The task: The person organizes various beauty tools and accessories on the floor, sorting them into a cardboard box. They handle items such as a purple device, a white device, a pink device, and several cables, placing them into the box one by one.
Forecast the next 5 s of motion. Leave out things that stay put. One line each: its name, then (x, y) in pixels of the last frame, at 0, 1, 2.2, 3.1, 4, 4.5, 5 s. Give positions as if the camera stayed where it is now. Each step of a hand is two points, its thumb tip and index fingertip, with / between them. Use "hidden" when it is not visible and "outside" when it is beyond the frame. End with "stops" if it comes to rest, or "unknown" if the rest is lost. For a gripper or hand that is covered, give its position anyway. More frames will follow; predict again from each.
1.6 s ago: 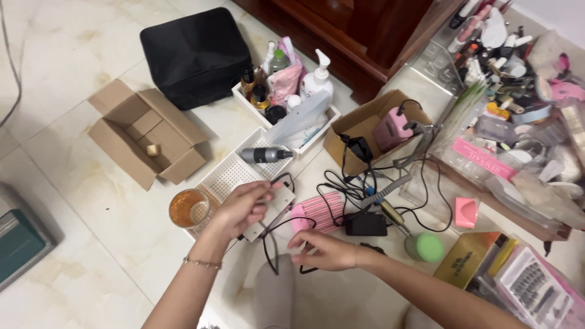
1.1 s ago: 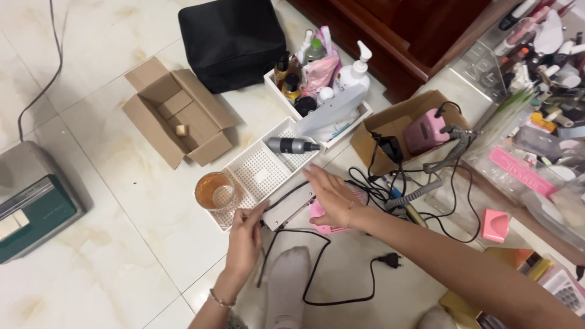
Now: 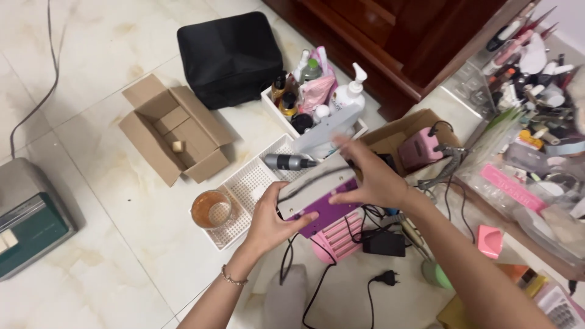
white and purple device with black cord: (320, 194) (314, 155) (351, 183) (372, 188) (352, 224) (334, 204) (280, 165)
left hand: (317, 219)/(294, 187) (297, 164)/(289, 172) (341, 214)/(330, 160) (384, 249)/(386, 144) (347, 191)/(340, 160) (329, 200)/(327, 156) (261, 144)/(240, 116)
right hand: (331, 202)/(331, 136) (345, 224)/(343, 246) (340, 179)/(385, 165) (368, 217)/(380, 143) (393, 269)/(358, 156) (367, 174)/(360, 176) (365, 155)/(348, 161)

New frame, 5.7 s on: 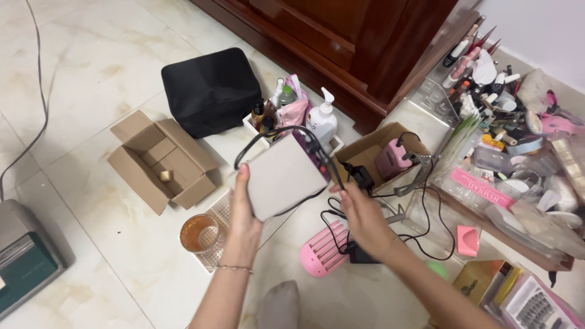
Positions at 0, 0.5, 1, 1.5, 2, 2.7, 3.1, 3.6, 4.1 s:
white and purple device with black cord: (283, 175) (344, 163) (365, 159) (366, 133) (378, 127) (389, 143) (375, 136) (375, 140) (396, 133)
left hand: (245, 162)/(251, 169) (302, 154)/(329, 160) (350, 122)/(347, 130) (329, 109)/(350, 125) (340, 115)/(364, 121) (410, 147)/(403, 113) (386, 112)/(364, 101) (375, 115)/(352, 115) (406, 113)/(376, 92)
right hand: (345, 196)/(333, 194) (344, 171)/(380, 144) (369, 156)/(393, 140) (374, 157)/(409, 133) (384, 144)/(433, 115) (400, 163)/(412, 116) (412, 104)/(399, 110) (417, 127)/(408, 110) (412, 134)/(422, 103)

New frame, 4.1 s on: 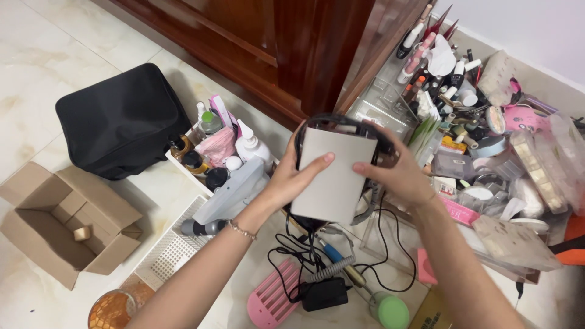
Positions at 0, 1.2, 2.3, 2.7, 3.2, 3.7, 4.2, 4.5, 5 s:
white and purple device with black cord: (334, 174) (295, 181) (293, 170) (296, 174) (298, 178) (291, 183) (294, 204) (299, 204) (299, 200)
pink nail drill unit: (346, 188) (346, 188) (347, 180) (348, 184) (354, 184) (378, 191) (392, 270) (370, 279) (349, 270)
left hand: (337, 158)/(308, 121) (297, 199)/(275, 152) (289, 184)/(261, 150) (293, 187)/(265, 153) (293, 191)/(266, 156) (286, 194)/(258, 159) (287, 214)/(261, 180) (290, 215)/(264, 182) (293, 212)/(264, 175)
right hand: (350, 177)/(364, 129) (289, 195)/(275, 135) (350, 187)/(360, 160) (353, 190)/(363, 164) (351, 190)/(367, 169) (408, 207)/(418, 186) (401, 294)/(415, 288) (371, 299)/(386, 296) (343, 283)/(367, 274)

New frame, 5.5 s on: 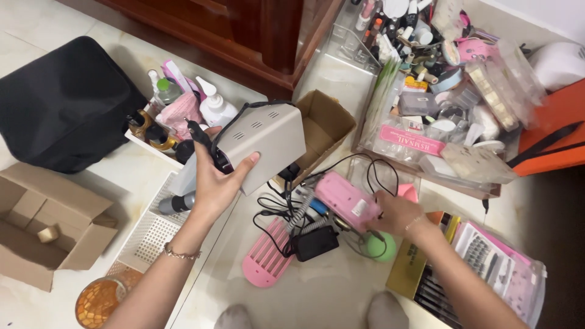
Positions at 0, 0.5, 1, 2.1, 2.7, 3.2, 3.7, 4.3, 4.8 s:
white and purple device with black cord: (261, 143) (243, 138) (232, 138) (259, 136) (261, 136) (255, 133) (267, 137) (306, 123) (305, 124)
black power adapter with cable: (289, 172) (279, 161) (281, 167) (324, 211) (322, 216) (329, 211) stops
left hand: (251, 153)/(215, 127) (236, 151)/(194, 125) (229, 151)/(187, 127) (251, 147)/(216, 126) (253, 148)/(213, 124) (244, 146)/(207, 127) (261, 150)/(226, 128) (304, 140)/(269, 109) (303, 151)/(279, 120)
right hand: (360, 227)/(372, 200) (268, 169)/(282, 161) (277, 162)/(278, 155) (331, 225)/(333, 216) (295, 195)/(307, 192) (303, 230)/(309, 228) (294, 239)/(290, 242) (321, 143)/(328, 75) (320, 138)/(321, 101)

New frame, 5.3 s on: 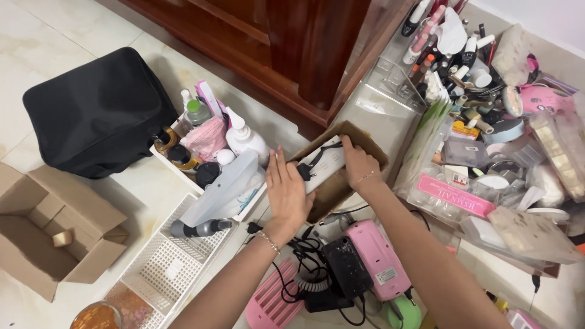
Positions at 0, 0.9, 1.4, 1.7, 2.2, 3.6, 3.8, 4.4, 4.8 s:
white and purple device with black cord: (323, 163) (332, 157) (330, 156) (326, 158) (330, 163) (338, 160) stops
left hand: (315, 195)/(296, 166) (307, 176)/(302, 155) (308, 196)/(300, 138) (300, 193)/(291, 156) (315, 196)/(308, 156) (336, 191)/(336, 179) (330, 190)/(333, 179) (326, 194)/(325, 181) (330, 195)/(329, 181)
right hand: (343, 172)/(341, 138) (322, 193)/(339, 160) (314, 191)/(335, 164) (315, 194)/(332, 169) (331, 187)/(337, 160) (354, 211)/(349, 197) (360, 218)/(347, 196) (356, 216)/(344, 202) (366, 218)/(357, 208)

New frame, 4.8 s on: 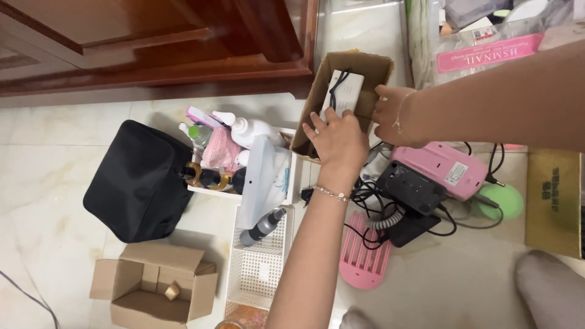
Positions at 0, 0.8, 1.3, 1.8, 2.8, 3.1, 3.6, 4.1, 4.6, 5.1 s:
white and purple device with black cord: (341, 98) (338, 100) (336, 107) (331, 113) (331, 113) (331, 113) (331, 113) (331, 113) (331, 113) hidden
pink nail drill unit: (441, 169) (441, 169) (441, 169) (434, 168) (448, 135) (445, 149) (431, 162) (405, 162) (373, 105) (335, 93)
black power adapter with cable: (411, 188) (411, 188) (411, 188) (411, 188) (412, 183) (400, 198) (344, 249) (301, 230) (301, 230) hidden
left hand: (353, 133)/(346, 121) (353, 135)/(349, 125) (366, 150)/(356, 134) (388, 145)/(387, 126) (425, 202)/(393, 158) (405, 184)/(397, 162) (347, 237)/(355, 219) (372, 183)/(361, 175) (352, 95)/(358, 109) (317, 90)/(340, 98)
right hand: (403, 133)/(390, 130) (388, 140)/(383, 139) (391, 138)/(380, 132) (421, 173)/(407, 137) (432, 135)/(442, 122) (431, 151)/(441, 135) (417, 161)/(426, 141) (397, 143)/(401, 137) (429, 138)/(467, 59) (425, 176)/(426, 183)

